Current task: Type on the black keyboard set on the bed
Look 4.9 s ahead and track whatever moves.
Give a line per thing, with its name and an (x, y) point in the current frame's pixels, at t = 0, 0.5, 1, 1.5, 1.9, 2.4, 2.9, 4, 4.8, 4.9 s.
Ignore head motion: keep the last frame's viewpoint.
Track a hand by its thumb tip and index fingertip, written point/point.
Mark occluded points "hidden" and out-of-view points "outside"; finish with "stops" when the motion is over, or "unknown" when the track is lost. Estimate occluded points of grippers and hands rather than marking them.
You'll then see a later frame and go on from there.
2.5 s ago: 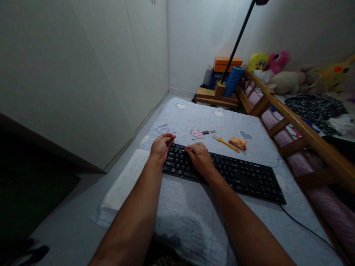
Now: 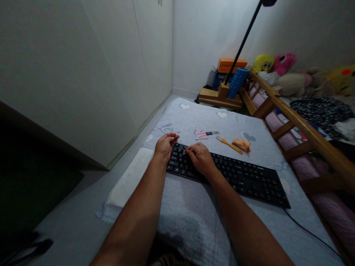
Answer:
right hand: (187, 151)/(185, 152) (189, 151)/(186, 153) (185, 151)/(182, 152) (185, 149)/(182, 149) (184, 148)/(181, 148) (181, 148)/(178, 149) (180, 151)/(177, 152) (185, 150)/(183, 152) (182, 150)/(179, 151) (181, 150)/(178, 151)

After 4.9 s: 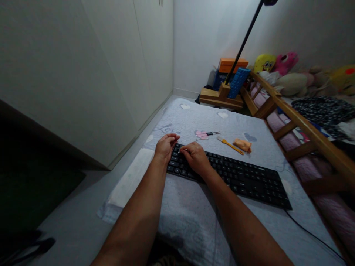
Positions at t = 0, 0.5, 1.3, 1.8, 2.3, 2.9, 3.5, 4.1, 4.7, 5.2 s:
small cotton swab: (180, 151) (179, 144) (177, 144) (180, 144) (177, 145) (175, 146) (175, 145) (174, 148) (179, 148) (180, 145)

